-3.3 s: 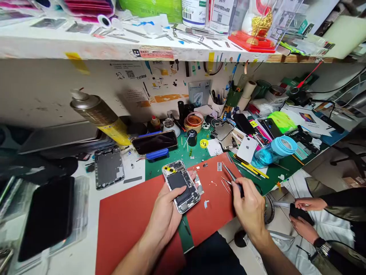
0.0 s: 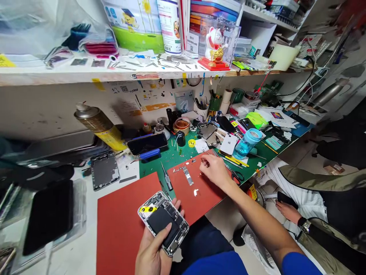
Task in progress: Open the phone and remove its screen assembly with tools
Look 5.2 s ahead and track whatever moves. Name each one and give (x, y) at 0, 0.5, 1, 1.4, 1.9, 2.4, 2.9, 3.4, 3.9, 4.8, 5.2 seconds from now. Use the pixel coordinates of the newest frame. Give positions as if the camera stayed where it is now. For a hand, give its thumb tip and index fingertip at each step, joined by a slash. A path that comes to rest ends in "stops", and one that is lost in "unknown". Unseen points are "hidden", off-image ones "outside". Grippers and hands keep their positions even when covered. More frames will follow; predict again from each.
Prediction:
opened phone chassis with yellow camera patch: (164, 222) (157, 227) (155, 228) (153, 229) (150, 230) (140, 235) (143, 243) (145, 241) (149, 234) (147, 237) (150, 233)
left hand: (170, 220)/(164, 203) (165, 225)/(159, 207) (160, 226)/(154, 208) (159, 227)/(153, 209) (155, 227)/(153, 208) (146, 236)/(146, 212) (149, 245)/(151, 220) (155, 241)/(152, 220) (159, 238)/(155, 216) (155, 238)/(152, 217) (153, 235)/(155, 212)
right hand: (203, 163)/(201, 165) (192, 158)/(193, 154) (189, 158)/(191, 152) (189, 157)/(191, 152) (189, 155)/(192, 150) (186, 221)/(190, 228) (168, 237)/(156, 238) (168, 232)/(158, 228) (166, 230)/(156, 225) (166, 229)/(161, 231) (176, 228)/(168, 227)

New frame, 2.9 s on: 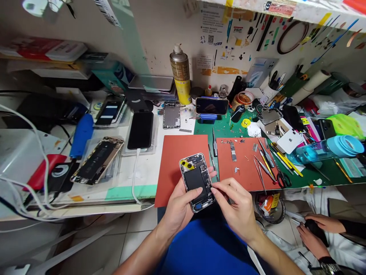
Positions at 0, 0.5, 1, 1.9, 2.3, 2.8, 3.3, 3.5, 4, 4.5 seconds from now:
opened phone chassis with yellow camera patch: (197, 182) (198, 181) (199, 178) (199, 179) (201, 177) (199, 176) (196, 181) (193, 187) (186, 200) (196, 194)
left hand: (203, 186)/(204, 169) (206, 186)/(204, 169) (207, 186)/(205, 167) (206, 184)/(204, 167) (205, 180)/(205, 164) (197, 174)/(203, 161) (182, 168)/(202, 162) (177, 174)/(200, 166) (151, 200)/(177, 174) (159, 203)/(159, 190)
right hand: (217, 189)/(209, 185) (216, 186)/(207, 178) (215, 184)/(207, 174) (214, 182)/(210, 181) (224, 187)/(217, 182) (221, 195)/(215, 192) (217, 200)/(212, 197) (200, 220)/(215, 192) (185, 230)/(202, 194) (213, 215)/(189, 204)

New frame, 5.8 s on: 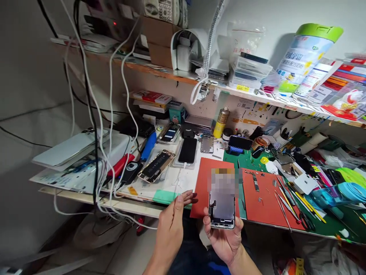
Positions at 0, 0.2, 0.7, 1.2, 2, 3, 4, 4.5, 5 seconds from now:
opened phone chassis with yellow camera patch: (222, 199) (214, 200) (198, 199) (152, 203) (39, 274) outside (79, 139) (86, 142) (74, 145)
white phone with black screen: (67, 149) (67, 149) (67, 149) (67, 149) (58, 160) (56, 155) hidden hidden (211, 221)
left hand: (182, 196)/(191, 193) (185, 199)/(187, 188) (171, 205)/(174, 196) (155, 205)/(150, 195) (24, 272)/(32, 253) outside (79, 149)/(71, 146) (87, 147)/(82, 143) unknown
right hand: (236, 219)/(212, 208) (227, 218)/(201, 209) (208, 217)/(191, 212) (154, 230)/(158, 214) (51, 161)/(37, 157) (43, 162)/(28, 156) unknown

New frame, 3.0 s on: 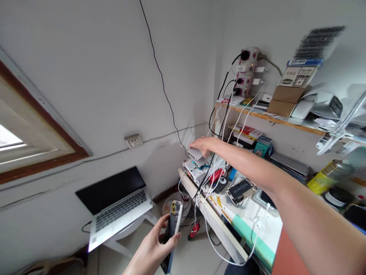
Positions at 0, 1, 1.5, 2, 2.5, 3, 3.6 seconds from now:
opened phone chassis with yellow camera patch: (173, 233) (205, 147) (207, 150) (203, 150) stops
white phone with black screen: (196, 153) hidden hidden outside outside outside outside
left hand: (177, 229)/(172, 216) (206, 153)/(203, 150) (210, 154)/(207, 150) unknown

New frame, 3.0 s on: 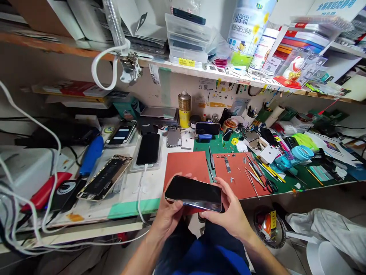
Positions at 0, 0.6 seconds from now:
left hand: (181, 201)/(180, 174) (143, 204)/(158, 200)
right hand: (202, 215)/(213, 179) (194, 198)/(199, 176)

